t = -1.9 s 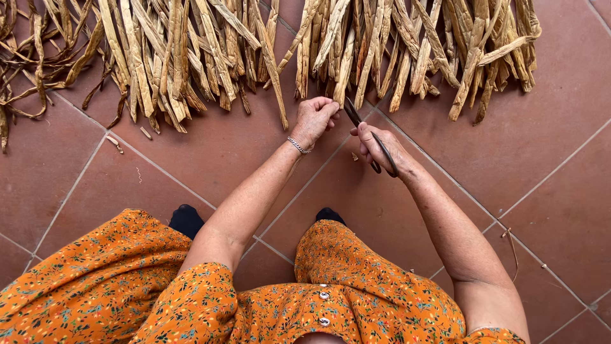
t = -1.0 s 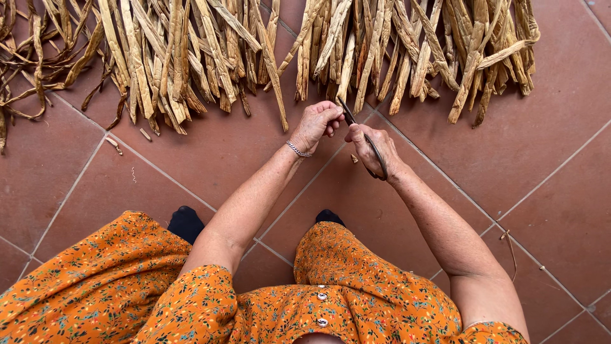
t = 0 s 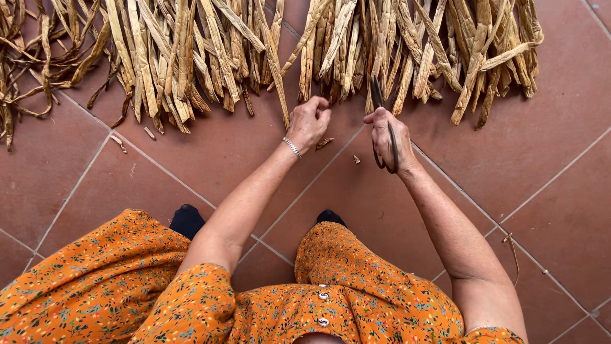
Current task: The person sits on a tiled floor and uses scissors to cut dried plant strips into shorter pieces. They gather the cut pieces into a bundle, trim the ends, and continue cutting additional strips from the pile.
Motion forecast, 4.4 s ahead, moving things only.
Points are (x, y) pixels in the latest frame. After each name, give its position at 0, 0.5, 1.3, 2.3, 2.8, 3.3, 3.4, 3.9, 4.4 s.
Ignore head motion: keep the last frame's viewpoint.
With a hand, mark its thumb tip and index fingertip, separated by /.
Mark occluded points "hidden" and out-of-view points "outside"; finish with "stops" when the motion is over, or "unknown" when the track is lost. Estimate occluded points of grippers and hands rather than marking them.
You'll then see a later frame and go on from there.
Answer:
dark metal scissors: (384, 124) (362, 137) (360, 133) (369, 128) (360, 122) (360, 123) (359, 123) (366, 112) (355, 104)
pale dried plant strip: (337, 34) (337, 34) (337, 34) (341, 30) (346, 32) (347, 31) (346, 31) (347, 32) (351, 27)
left hand: (326, 109)/(326, 104) (333, 108)/(332, 112) (337, 108)/(335, 111) (334, 76)/(334, 81) (336, 87)/(337, 89) (334, 88)/(334, 91) (333, 88)/(334, 92) (335, 107)/(331, 108) (312, 72)/(316, 52)
right hand: (380, 111)/(368, 125) (353, 126)/(350, 136) (349, 122)/(350, 132) (362, 113)/(354, 128) (352, 110)/(348, 122) (348, 114)/(355, 127) (346, 115)/(359, 128) (357, 93)/(353, 118) (342, 80)/(342, 110)

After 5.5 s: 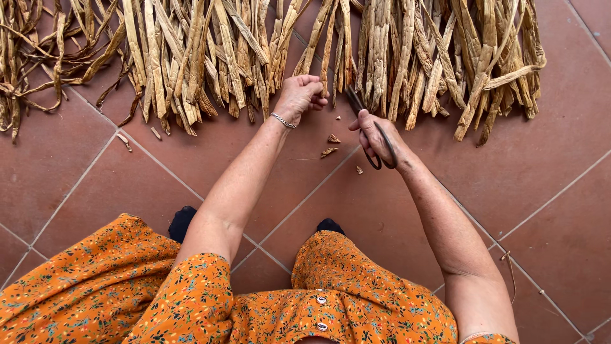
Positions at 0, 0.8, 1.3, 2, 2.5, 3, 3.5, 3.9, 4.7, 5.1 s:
dark metal scissors: (370, 127) (364, 131) (353, 129) (377, 125) (379, 126) (358, 122) (355, 122) (354, 116) (351, 129) (346, 133)
thin dried plant strip: (328, 46) (337, 55) (339, 57) (341, 55) hidden hidden hidden hidden hidden hidden
red-stained dried plant strip: (347, 40) (347, 40) (347, 40) (347, 40) (339, 43) (336, 44) (331, 42) (343, 43) stops
golden dried plant strip: hidden hidden hidden hidden hidden hidden hidden (316, 45) (316, 45) (329, 50)
left hand: (326, 81)/(327, 80) (328, 100)/(327, 95) (329, 104)/(317, 96) (339, 100)/(339, 103) (341, 91)/(340, 90) (330, 95)/(330, 99) (328, 94)/(327, 99) (331, 100)/(328, 103) (296, 91)/(297, 95) (316, 103)/(315, 103)
right hand: (363, 112)/(353, 130) (356, 118)/(350, 134) (338, 121)/(345, 127) (375, 107)/(361, 127) (375, 110)/(361, 126) (343, 112)/(350, 123) (339, 115)/(354, 122) (340, 106)/(349, 123) (342, 113)/(338, 134) (334, 120)/(335, 135)

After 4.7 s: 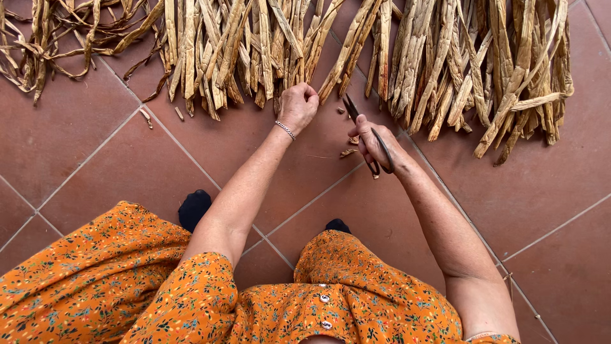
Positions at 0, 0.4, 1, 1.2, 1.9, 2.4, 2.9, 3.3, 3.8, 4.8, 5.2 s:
dark metal scissors: (367, 134) (361, 137) (360, 135) (361, 130) (387, 121) (377, 86) (365, 106) (361, 129) (339, 140) (320, 123) (317, 119)
golden dried plant strip: (347, 50) (357, 53) (355, 53) (358, 55) (362, 53) (362, 53) hidden hidden hidden hidden hidden
tapered dried plant strip: hidden hidden hidden hidden hidden hidden hidden hidden (316, 51) (304, 45) (299, 46)
bundle of dried plant strips: (230, 50) (230, 50) (230, 50) (230, 50) (230, 50) (230, 50) (217, 42) (196, 50) stops
left hand: (316, 90)/(317, 94) (336, 104)/(334, 104) (336, 101)/(334, 103) (340, 104)/(338, 106) (244, 103)/(246, 103) (254, 89)/(266, 79) (275, 108)/(281, 69) (273, 63)/(271, 69) (320, 83)/(301, 83) (301, 87)/(299, 92) (296, 86)/(293, 92)
right hand: (361, 117)/(353, 137) (352, 123)/(349, 138) (350, 124)/(353, 140) (353, 118)/(352, 132) (369, 117)/(377, 127) (363, 90)/(378, 75) (355, 89)/(356, 102) (352, 121)/(355, 120) (337, 135)/(331, 136) (312, 117)/(312, 115) (306, 113)/(307, 114)

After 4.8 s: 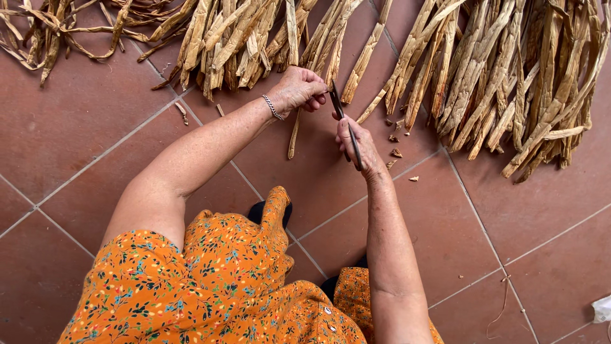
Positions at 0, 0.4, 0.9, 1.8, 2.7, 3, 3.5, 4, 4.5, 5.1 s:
dark metal scissors: (346, 124) (343, 120) (339, 117) (334, 111) (358, 140) (362, 151) (346, 145) (350, 131) (351, 126) (361, 123)
tapered dried plant strip: (338, 43) (331, 42) (324, 39) (323, 37) (340, 48) stops
left hand: (329, 85)/(326, 90) (323, 84)/(319, 89) (318, 83)/(315, 89) (316, 84)/(314, 87) (320, 104)/(319, 106) (341, 99)/(332, 94) (338, 98)/(334, 92) (334, 95)/(324, 78) (331, 94)/(320, 79) (328, 114)/(324, 122)
right hand: (341, 119)/(335, 115) (336, 114)/(331, 113) (330, 112)/(329, 111) (324, 103)/(321, 112) (369, 132)/(348, 129) (369, 147)/(354, 142) (352, 137)/(338, 132) (348, 120)/(335, 120) (344, 117)/(335, 118) (361, 106)/(348, 118)

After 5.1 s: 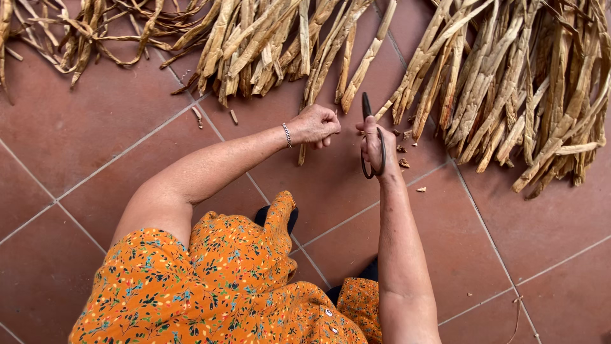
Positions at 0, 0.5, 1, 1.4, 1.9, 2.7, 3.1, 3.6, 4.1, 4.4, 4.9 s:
dark metal scissors: (370, 134) (353, 125) (350, 141) (339, 148) (350, 132) (337, 120) (345, 116) (324, 154) (323, 147) (336, 144) (333, 142)
long dried plant strip: (315, 91) (315, 91) (315, 80) (331, 79) (344, 72) (337, 60) (352, 62) (346, 51) (349, 52) (340, 52) (340, 52)
left hand: (338, 125)/(334, 132) (284, 49)/(288, 49) (309, 99)/(306, 102) (327, 90)/(321, 93) (324, 127)/(321, 124) (308, 130)/(307, 129) (309, 122)/(310, 119) (306, 112)/(300, 101) (307, 114)/(297, 106) (305, 153)/(306, 142) (235, 48)/(243, 52)
right hand: (370, 117)/(357, 129) (353, 103)/(341, 118) (353, 128)/(338, 136) (324, 148)/(329, 138) (329, 132)/(340, 119) (315, 120)/(325, 108) (321, 112)/(334, 104) (322, 139)/(309, 144) (320, 134)/(313, 148) (342, 126)/(323, 142) (323, 130)/(319, 131)

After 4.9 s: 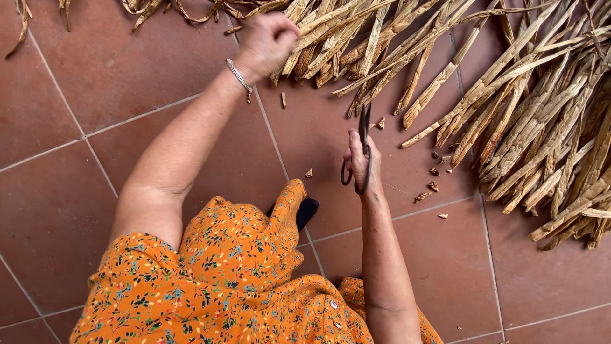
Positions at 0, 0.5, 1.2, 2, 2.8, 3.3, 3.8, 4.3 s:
dark metal scissors: (360, 148) (354, 131) (360, 144) (349, 163) (345, 168) (346, 170) (346, 170) (355, 153)
bundle of dried plant strips: (329, 36) (329, 36) (329, 36) (343, 27) (379, 36) (389, 35) stops
tangle of thin dark dried strips: (167, 8) (167, 8) (167, 8) (167, 8) (167, 8) (167, 8) (167, 8) (184, 6)
left hand: (292, 32)/(298, 38) (308, 79)/(308, 74) (350, 105)/(352, 81) (286, 16)/(290, 19) (342, 100)/(367, 66) (311, 36)/(300, 29) (320, 47)/(322, 44) (291, 41)/(285, 20)
right hand: (354, 134)/(348, 134) (359, 112)/(344, 123) (360, 129)/(350, 132) (335, 157)/(340, 153) (332, 162)/(336, 158) (332, 164)/(337, 161) (333, 165)/(337, 161) (339, 156)/(357, 138)

